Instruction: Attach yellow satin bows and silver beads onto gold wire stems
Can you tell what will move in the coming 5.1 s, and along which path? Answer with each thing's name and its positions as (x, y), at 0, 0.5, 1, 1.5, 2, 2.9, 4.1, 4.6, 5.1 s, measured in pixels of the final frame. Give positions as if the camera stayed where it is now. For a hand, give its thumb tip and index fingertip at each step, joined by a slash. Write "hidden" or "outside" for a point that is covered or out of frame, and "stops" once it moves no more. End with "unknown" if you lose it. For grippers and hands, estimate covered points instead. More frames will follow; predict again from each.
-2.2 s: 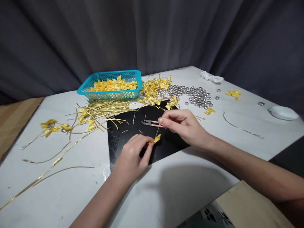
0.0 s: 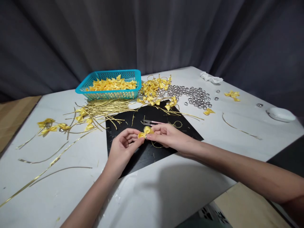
yellow satin bow with silver bead and gold cord: (145, 133) (146, 134) (144, 134) (152, 143) (154, 144) (147, 137) (147, 135) (145, 135) (145, 142)
left hand: (147, 138)/(140, 135) (148, 137)/(143, 136) (145, 136)/(141, 134) (147, 146)/(149, 145) (149, 148)/(152, 148) (144, 138)/(141, 141) (150, 140)/(148, 137) (148, 138)/(147, 138) (151, 138)/(148, 144)
right hand: (142, 136)/(150, 141) (141, 141)/(151, 142) (147, 133)/(155, 138) (154, 122)/(167, 127) (154, 120)/(168, 126) (146, 143)/(159, 133) (151, 141)/(156, 140) (149, 127)/(158, 135) (148, 130)/(160, 137)

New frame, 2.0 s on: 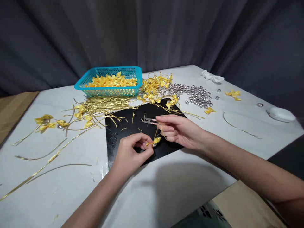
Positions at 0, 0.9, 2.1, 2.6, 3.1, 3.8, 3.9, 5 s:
yellow satin bow with silver bead and gold cord: (155, 142) (147, 134) (148, 132) (146, 133) (145, 139) (151, 142) (152, 143) (147, 156)
left hand: (150, 146)/(152, 146) (145, 136)/(141, 139) (151, 137)/(149, 135) (149, 136)/(147, 136) (152, 136)/(149, 142) (155, 139)/(153, 144) (155, 143)/(153, 146) (139, 153)/(147, 137)
right hand: (155, 118)/(169, 124) (147, 141)/(160, 131) (151, 139)/(157, 138) (150, 125)/(159, 133) (149, 127)/(161, 135) (159, 114)/(172, 119) (158, 115)/(170, 123) (122, 105)/(114, 109)

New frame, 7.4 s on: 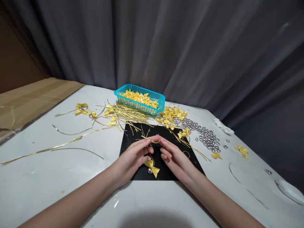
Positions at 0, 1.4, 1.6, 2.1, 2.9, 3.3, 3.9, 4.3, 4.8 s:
gold wire stem: (155, 142) (155, 140) (155, 140) (155, 153) stops
left hand: (151, 139)/(158, 137) (145, 136)/(149, 130) (145, 136)/(148, 134) (150, 142)/(148, 151) (153, 153)/(151, 162) (154, 154)/(153, 162) stops
right hand: (160, 140)/(158, 135) (164, 139)/(159, 137) (166, 136)/(161, 134) (164, 143)/(159, 148) (156, 152)/(158, 162) (155, 153)/(157, 162) (156, 151)/(156, 159) stops

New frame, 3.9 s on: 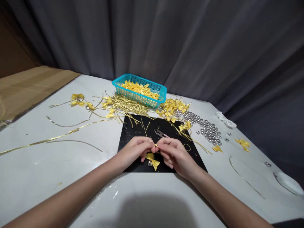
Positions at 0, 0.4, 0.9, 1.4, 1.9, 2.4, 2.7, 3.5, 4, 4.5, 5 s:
yellow satin bow with silver bead and gold cord: (152, 161) (152, 161) (152, 161) (152, 161) (155, 162) (155, 148) (154, 145) (154, 148) (154, 151) stops
gold wire stem: (156, 146) (155, 146) (156, 148) (157, 147) (166, 158) (151, 170) (154, 152) (156, 156) (155, 160) stops
left hand: (156, 144)/(154, 153) (156, 144)/(153, 153) (156, 145)/(152, 154) (156, 141)/(156, 143) (154, 156)/(152, 158) (155, 143)/(153, 141) (154, 144)/(155, 143) (156, 147)/(155, 146) (156, 152)/(153, 149) (157, 153)/(152, 149) (157, 156)/(154, 153)
right hand: (156, 143)/(157, 151) (157, 144)/(156, 151) (156, 144)/(155, 152) (162, 142)/(164, 149) (172, 156)/(176, 162) (154, 168)/(161, 174) (157, 147)/(158, 153) (156, 146)/(156, 152) (157, 149)/(157, 156) (154, 151)/(155, 150) (153, 152)/(155, 156)

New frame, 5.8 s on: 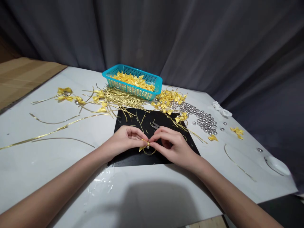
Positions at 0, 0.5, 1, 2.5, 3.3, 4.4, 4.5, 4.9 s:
yellow satin bow with silver bead and gold cord: (146, 145) (146, 146) (146, 146) (147, 144) (149, 148) (124, 113) (124, 113) (126, 115)
gold wire stem: (149, 153) (148, 153) (148, 154) (147, 149) (150, 159) (149, 128) (152, 126) (150, 141)
left hand: (149, 145)/(148, 143) (149, 144)/(148, 142) (149, 145)/(147, 142) (148, 144)/(146, 141) (150, 148)/(144, 153) (125, 113)/(124, 116) (124, 112)/(124, 115) (128, 115)/(127, 118)
right hand: (151, 143)/(150, 144) (153, 145)/(149, 146) (153, 145)/(150, 146) (149, 143)/(151, 148) (152, 142)/(144, 135) (176, 143)/(167, 145) (184, 142)/(172, 137) (197, 193)/(188, 177)

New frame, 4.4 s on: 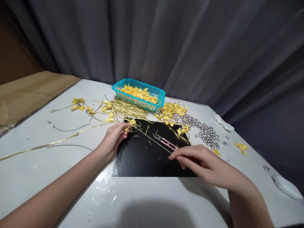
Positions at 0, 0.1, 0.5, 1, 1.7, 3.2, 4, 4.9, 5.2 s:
yellow satin bow with silver bead and gold cord: (131, 125) (130, 124) (132, 126) (149, 142) (151, 145) (152, 148) (153, 149) stops
gold wire stem: (153, 140) (155, 138) (153, 153) (151, 158) (152, 163) (151, 168) stops
left hand: (131, 125)/(130, 127) (131, 124)/(130, 127) (134, 127)/(132, 129) (149, 141)/(147, 147) (151, 145)/(148, 150) (151, 150)/(150, 154) (152, 149)/(150, 155) (153, 150)/(151, 156) (154, 150)/(152, 157)
right hand: (178, 157)/(170, 158) (186, 156)/(174, 150) (198, 208)/(189, 192) (166, 166)/(155, 168) (165, 154)/(157, 149) (164, 153)/(159, 152) (162, 154)/(157, 155) stops

